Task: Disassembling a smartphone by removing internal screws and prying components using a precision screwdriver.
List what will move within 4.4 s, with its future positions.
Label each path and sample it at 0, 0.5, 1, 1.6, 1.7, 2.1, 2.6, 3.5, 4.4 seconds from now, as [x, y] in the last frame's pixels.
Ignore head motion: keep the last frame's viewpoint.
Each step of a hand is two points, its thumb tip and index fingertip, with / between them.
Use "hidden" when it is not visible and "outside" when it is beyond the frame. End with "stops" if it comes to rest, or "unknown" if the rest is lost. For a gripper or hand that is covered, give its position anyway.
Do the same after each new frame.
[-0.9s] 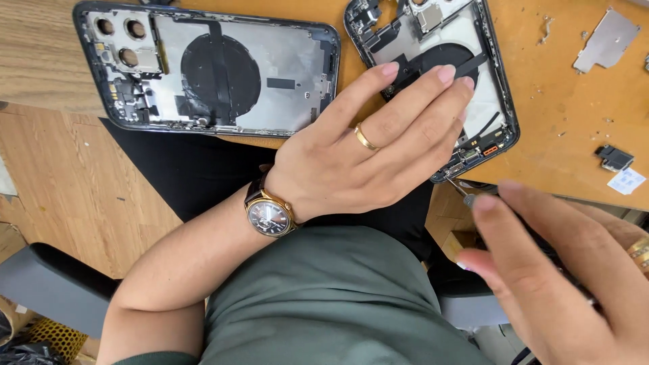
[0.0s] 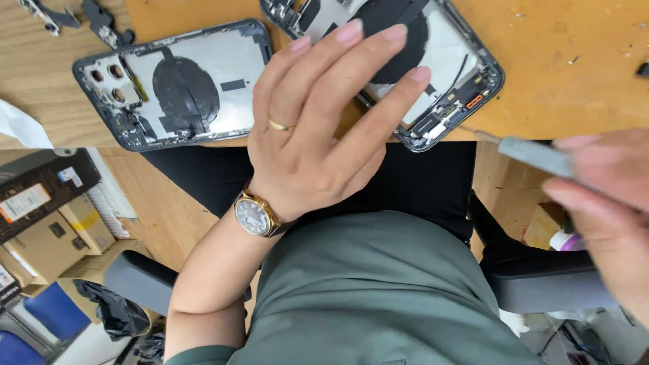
precision screwdriver: [553, 162] outside [636, 132] outside outside [552, 162] [498, 165] [446, 198] outside
open phone housing with orange-marked connector: [398, 46] [442, 5] outside outside outside [369, 5] [337, 11] [344, 22] [373, 1]
left hand: [372, 101]/[418, 71] [561, 103]/[574, 13] [580, 105]/[637, 44] [566, 101]/[584, 38] [530, 92]/[588, 34] [393, 142]/[395, 31] [362, 171]/[370, 25] [382, 210]/[368, 57] [462, 200]/[450, 44]
right hand: [542, 211]/[533, 181] outside outside outside/[636, 216] outside [537, 187]/[561, 164] [484, 180]/[512, 159] [388, 182]/[391, 167] outside

